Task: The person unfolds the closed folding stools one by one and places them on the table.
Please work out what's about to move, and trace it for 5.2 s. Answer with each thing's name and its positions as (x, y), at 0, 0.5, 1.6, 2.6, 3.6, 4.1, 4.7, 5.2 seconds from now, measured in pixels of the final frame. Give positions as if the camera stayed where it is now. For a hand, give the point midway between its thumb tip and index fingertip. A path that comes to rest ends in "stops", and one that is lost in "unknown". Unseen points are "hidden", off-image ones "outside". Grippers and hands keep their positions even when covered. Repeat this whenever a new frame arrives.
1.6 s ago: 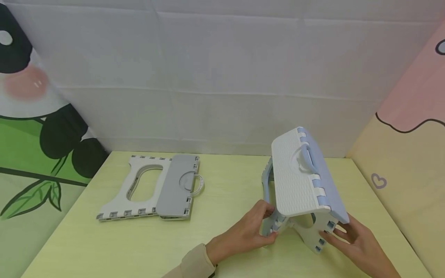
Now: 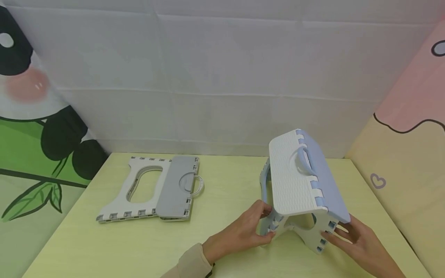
left hand: (267, 221) (266, 221) (266, 221) (261, 213) (263, 196) (272, 195) (286, 199) (292, 203)
right hand: (318, 220) (319, 220) (322, 221) (328, 220) (343, 206) (344, 200) (335, 199) (329, 202)

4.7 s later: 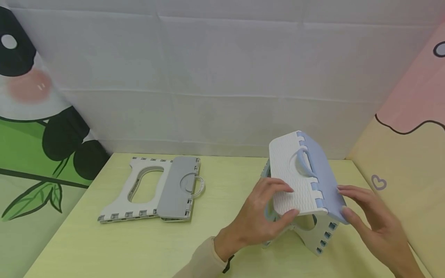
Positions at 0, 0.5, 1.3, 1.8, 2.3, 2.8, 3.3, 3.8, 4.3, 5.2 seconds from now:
left hand: (286, 201) (292, 205) (294, 206) (293, 206) (293, 206) (292, 205) (292, 204) (292, 205) (292, 205) (297, 200)
right hand: (335, 201) (328, 203) (323, 210) (325, 210) (325, 210) (325, 209) (324, 209) (322, 210) (323, 210) (326, 204)

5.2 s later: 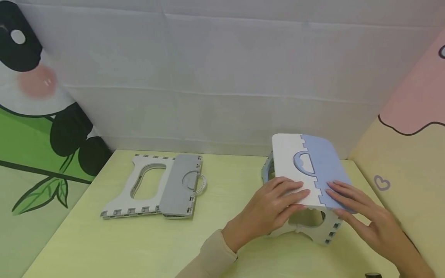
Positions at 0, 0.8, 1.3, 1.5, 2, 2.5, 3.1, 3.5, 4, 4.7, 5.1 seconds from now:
blue and white folding stool: (309, 185) (312, 180) (315, 177) (315, 176) stops
left hand: (299, 200) (304, 192) (306, 189) (306, 188) (309, 185) (308, 184) (308, 184) (303, 186) (296, 189) (287, 197) (281, 200)
right hand: (327, 204) (331, 197) (333, 193) (333, 193) (334, 190) (332, 186) (330, 187) (329, 191) (327, 196) (314, 207) (300, 213)

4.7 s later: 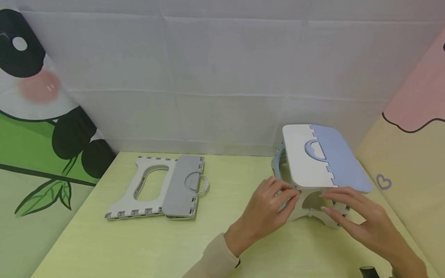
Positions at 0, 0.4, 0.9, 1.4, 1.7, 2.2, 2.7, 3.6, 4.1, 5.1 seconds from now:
left hand: (291, 195) (284, 199) (276, 202) (265, 206) (259, 208) (248, 210) (238, 210) (224, 209) (216, 209) (203, 207)
right hand: (319, 206) (304, 212) (294, 215) (285, 216) (281, 216) (276, 212) (272, 211) (263, 206) (255, 203) (245, 201)

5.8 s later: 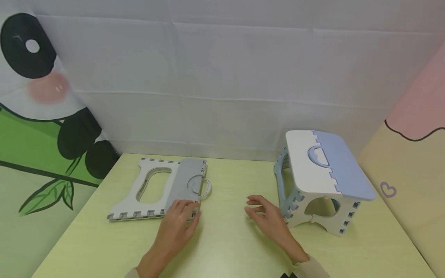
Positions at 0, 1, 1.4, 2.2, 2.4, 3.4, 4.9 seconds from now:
left hand: (194, 208) (179, 206) (175, 205) (166, 204) (164, 204) (153, 204) (144, 209)
right hand: (239, 202) (229, 201) (226, 201) (219, 199) (218, 199) (211, 197) (201, 195)

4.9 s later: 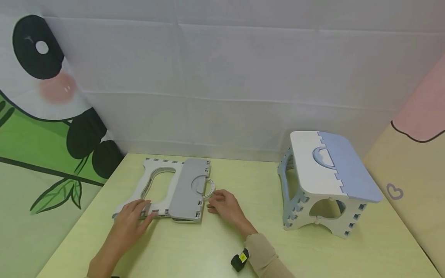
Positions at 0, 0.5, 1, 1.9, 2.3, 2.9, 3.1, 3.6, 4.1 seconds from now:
left hand: (148, 208) (149, 210) (152, 210) (154, 208) (155, 209) (157, 210) (159, 210) (161, 211) (165, 211)

